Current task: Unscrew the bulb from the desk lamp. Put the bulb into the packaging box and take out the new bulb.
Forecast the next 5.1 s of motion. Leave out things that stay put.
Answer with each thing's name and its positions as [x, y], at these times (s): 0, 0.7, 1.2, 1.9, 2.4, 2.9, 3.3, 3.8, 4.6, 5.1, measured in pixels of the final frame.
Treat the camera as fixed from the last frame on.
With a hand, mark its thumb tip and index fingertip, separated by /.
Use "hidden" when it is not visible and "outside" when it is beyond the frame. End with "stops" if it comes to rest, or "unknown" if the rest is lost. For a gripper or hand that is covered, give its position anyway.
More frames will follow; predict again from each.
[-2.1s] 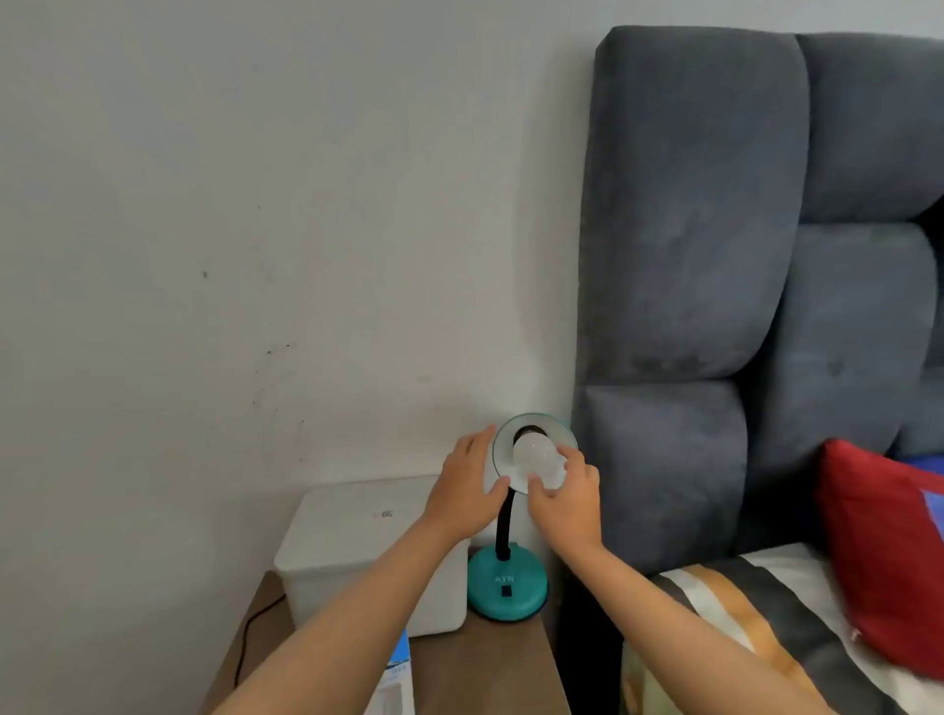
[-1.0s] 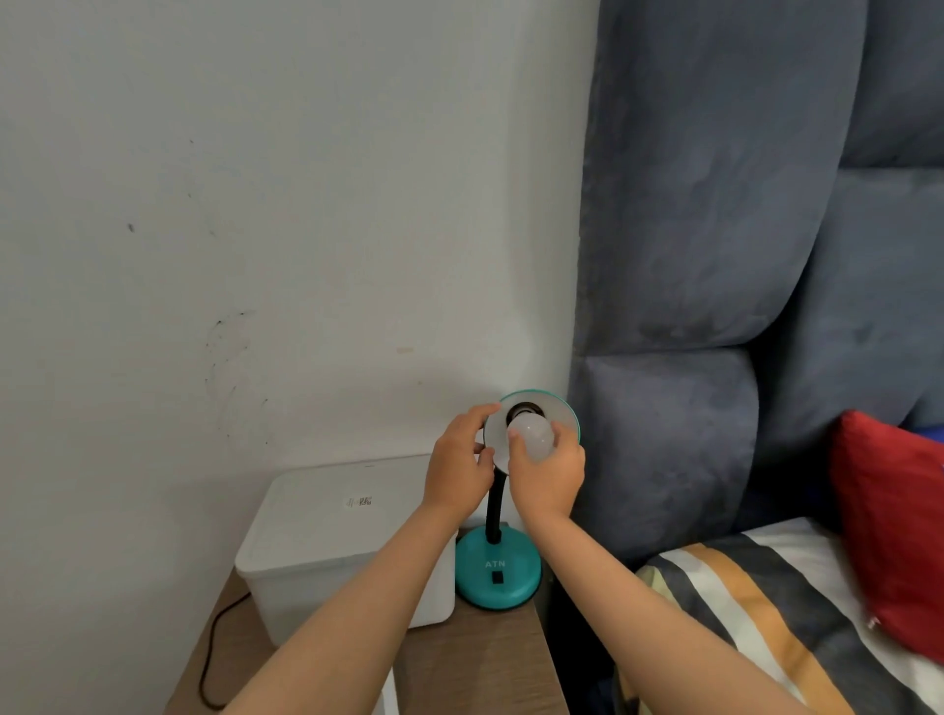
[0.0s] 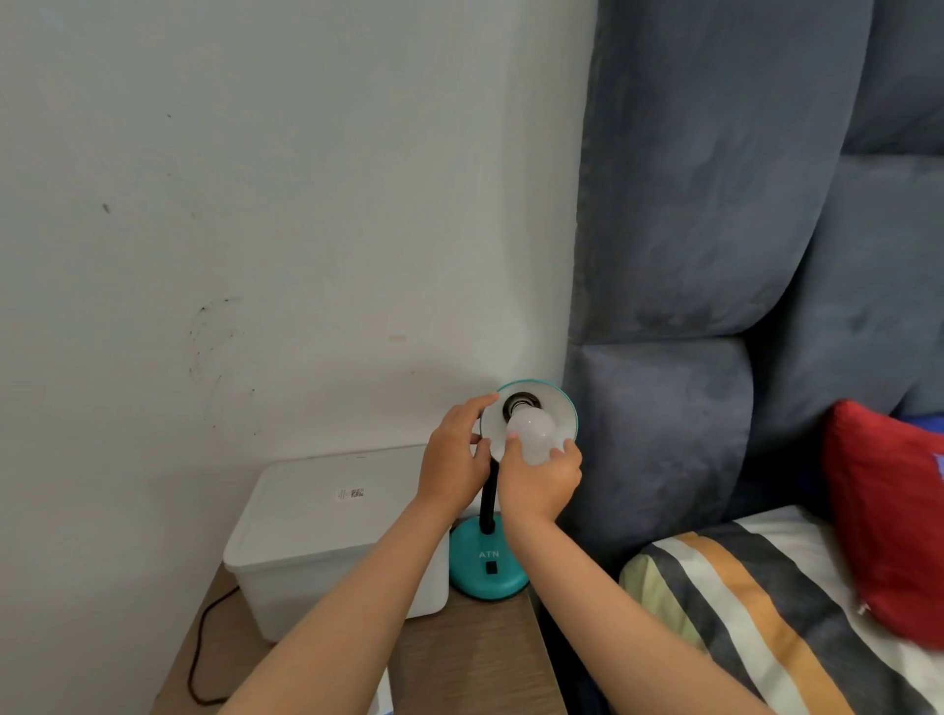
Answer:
white light bulb: [531, 429] [528, 426] [530, 428] [533, 428] [532, 426] [536, 426] [542, 427] [517, 536] [405, 708] outside
blue and white bulb packaging box: [383, 696] [383, 696] [383, 696] [383, 696] [383, 696] [383, 696] [383, 696] [383, 696] [344, 681] [343, 681]
left hand: [484, 440]/[496, 396] [484, 440]/[495, 396] [483, 440]/[496, 396] [483, 442]/[496, 397] [483, 441]/[497, 396] [483, 441]/[497, 398] [482, 439]/[497, 395] [451, 504]/[439, 460] [365, 654]/[341, 632] [367, 656]/[323, 642]
right hand: [513, 432]/[565, 435] [514, 445]/[546, 405] [515, 447]/[548, 411] [511, 423]/[555, 427] [516, 444]/[556, 414] [519, 430]/[561, 408] [521, 434]/[562, 396] [487, 527]/[537, 501] [407, 685]/[433, 659] [396, 666]/[393, 633]

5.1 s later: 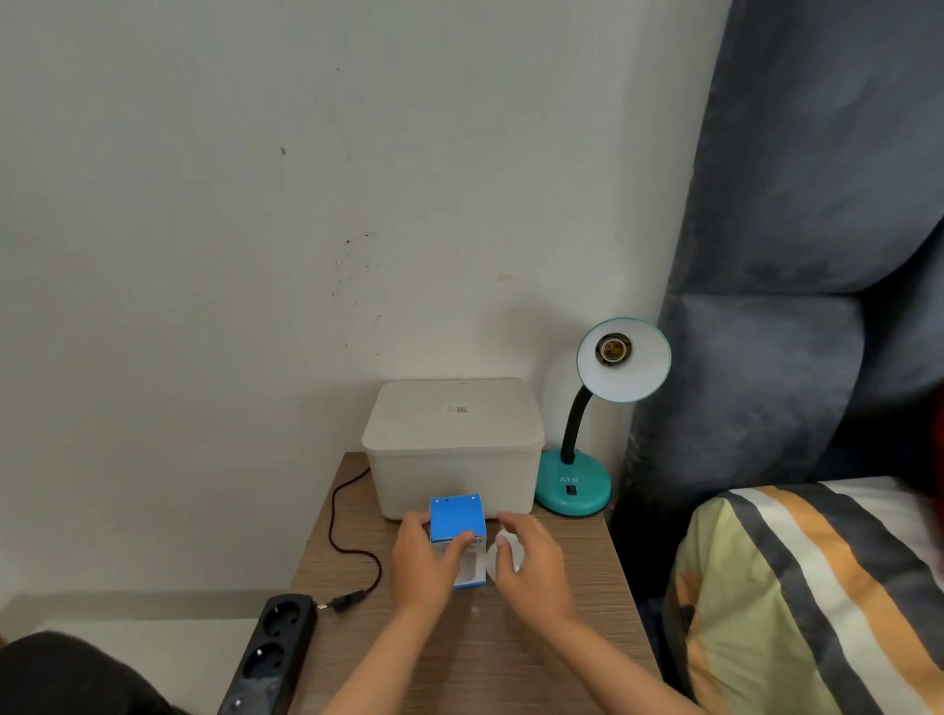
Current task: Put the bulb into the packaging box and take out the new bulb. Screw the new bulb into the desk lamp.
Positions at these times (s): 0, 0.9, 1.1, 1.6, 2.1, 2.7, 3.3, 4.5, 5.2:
white light bulb: hidden [451, 524] [453, 525] [456, 523] [494, 511] [505, 544] [495, 550] [634, 370] [624, 365]
blue and white bulb packaging box: [460, 540] [452, 548] [454, 552] [454, 555] [451, 552] [454, 551] [453, 553] [495, 528] [495, 528]
left hand: [474, 531]/[438, 516] [465, 547]/[429, 485] [464, 553]/[435, 489] [462, 560]/[436, 493] [461, 552]/[434, 495] [462, 557]/[435, 504] [465, 559]/[450, 517] [588, 353]/[603, 317] [579, 354]/[603, 322]
right hand: [499, 539]/[497, 516] [474, 518]/[473, 495] [448, 517]/[456, 488] [441, 519]/[461, 490] [482, 450]/[493, 474] [463, 530]/[468, 516] [475, 544]/[471, 518] [614, 383]/[636, 346] [610, 381]/[626, 341]

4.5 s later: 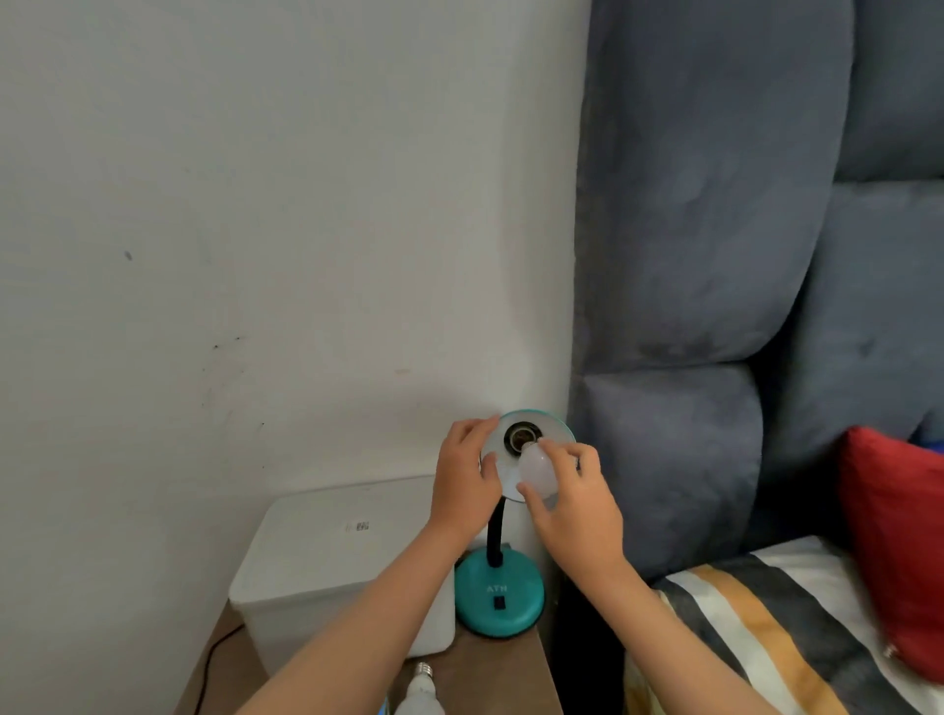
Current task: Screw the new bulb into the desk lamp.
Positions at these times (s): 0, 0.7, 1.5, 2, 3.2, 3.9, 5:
right hand: [519, 486]/[538, 442] [518, 481]/[529, 434] [510, 481]/[525, 448] [513, 481]/[533, 435] [509, 464]/[538, 442] [513, 460]/[557, 448] [518, 474]/[549, 441]

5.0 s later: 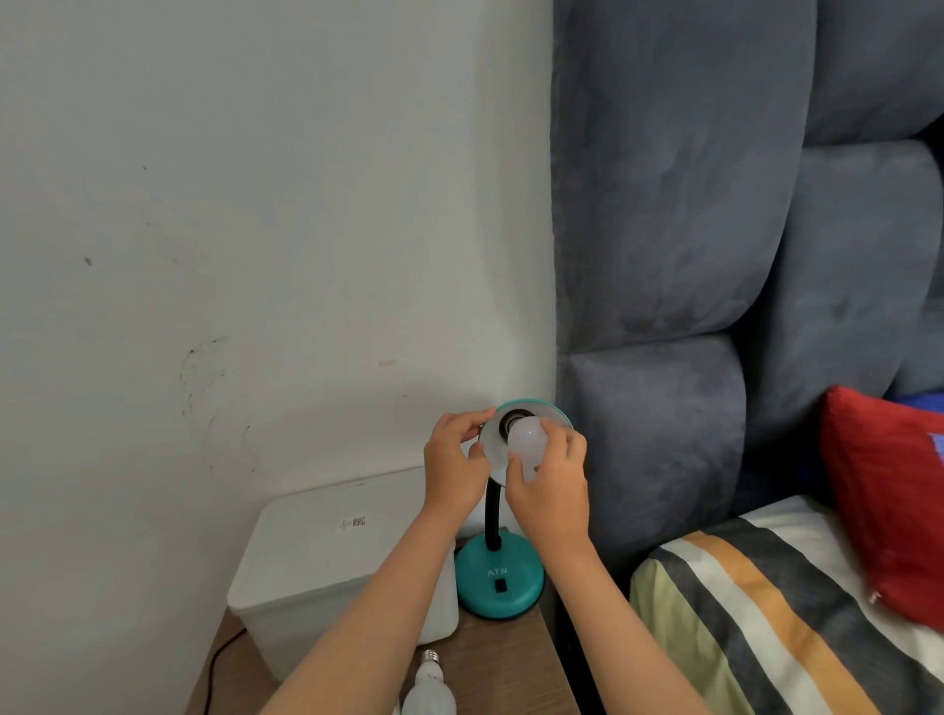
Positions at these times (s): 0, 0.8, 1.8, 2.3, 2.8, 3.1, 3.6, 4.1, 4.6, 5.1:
right hand: [510, 457]/[539, 423] [504, 460]/[522, 422] [508, 456]/[534, 418] [508, 438]/[548, 426] [505, 456]/[539, 422] [508, 447]/[546, 427] [505, 443]/[538, 418] [511, 457]/[531, 413] [502, 448]/[538, 423] [504, 461]/[531, 414]

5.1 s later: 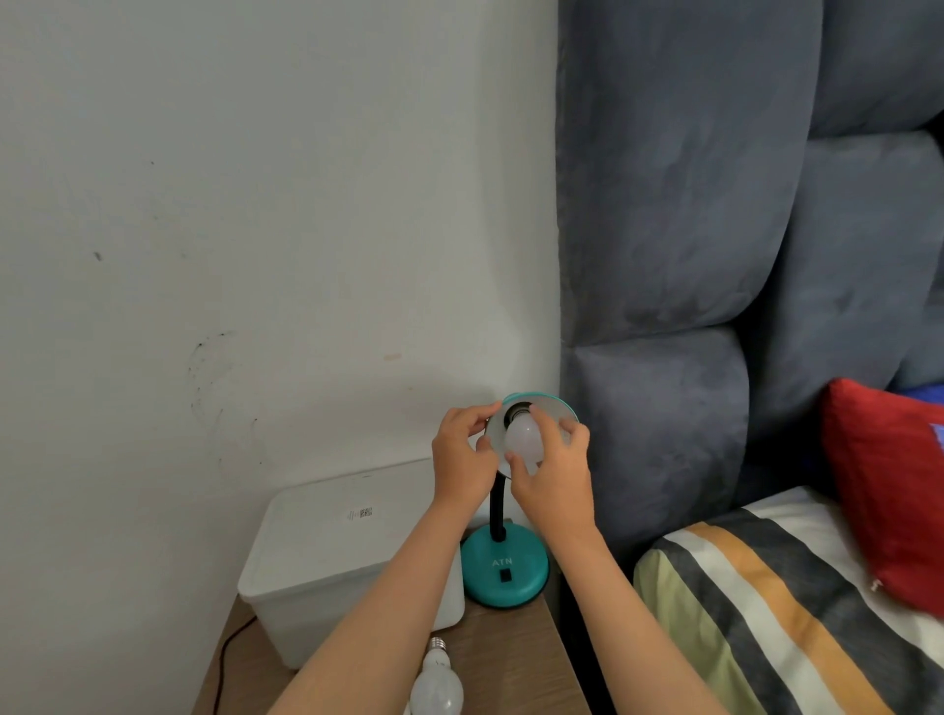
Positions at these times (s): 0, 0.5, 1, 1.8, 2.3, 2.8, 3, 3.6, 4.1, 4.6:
right hand: [510, 452]/[536, 406] [515, 433]/[552, 421] [516, 457]/[541, 417] [512, 447]/[546, 420] [515, 451]/[540, 415] [512, 446]/[541, 418] [515, 437]/[558, 424] [514, 454]/[545, 409] [514, 456]/[548, 413] [513, 455]/[552, 417]

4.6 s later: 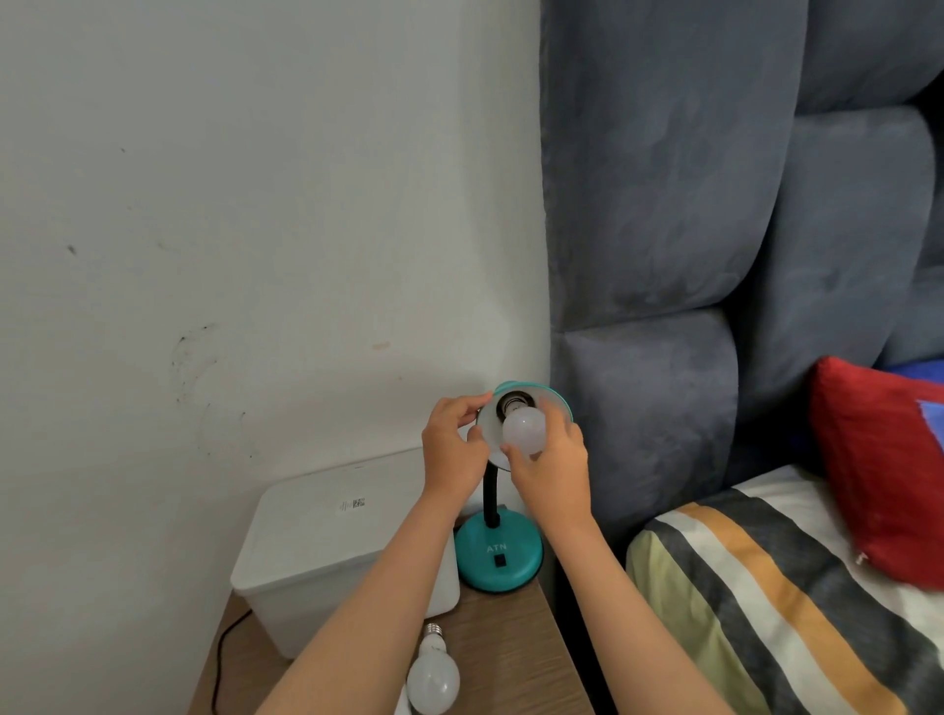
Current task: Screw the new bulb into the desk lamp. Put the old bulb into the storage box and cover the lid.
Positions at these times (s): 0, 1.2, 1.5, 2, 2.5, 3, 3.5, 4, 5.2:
white storage box lid: [347, 512] [347, 512] [347, 512] [347, 512] [347, 512] [349, 511] [342, 482] [358, 609] outside
left hand: [473, 429]/[491, 395] [472, 429]/[491, 395] [472, 429]/[490, 396] [471, 428]/[490, 394] [454, 454]/[450, 416] [333, 554]/[262, 521] [320, 547]/[255, 509] outside/[205, 665] [313, 661]/[246, 620]
right hand: [504, 442]/[542, 402] [501, 434]/[538, 409] [506, 439]/[533, 397] [502, 435]/[535, 402] [487, 491]/[497, 468] [383, 552]/[428, 481] [371, 528]/[406, 459] outside/[449, 583] outside/[425, 639]

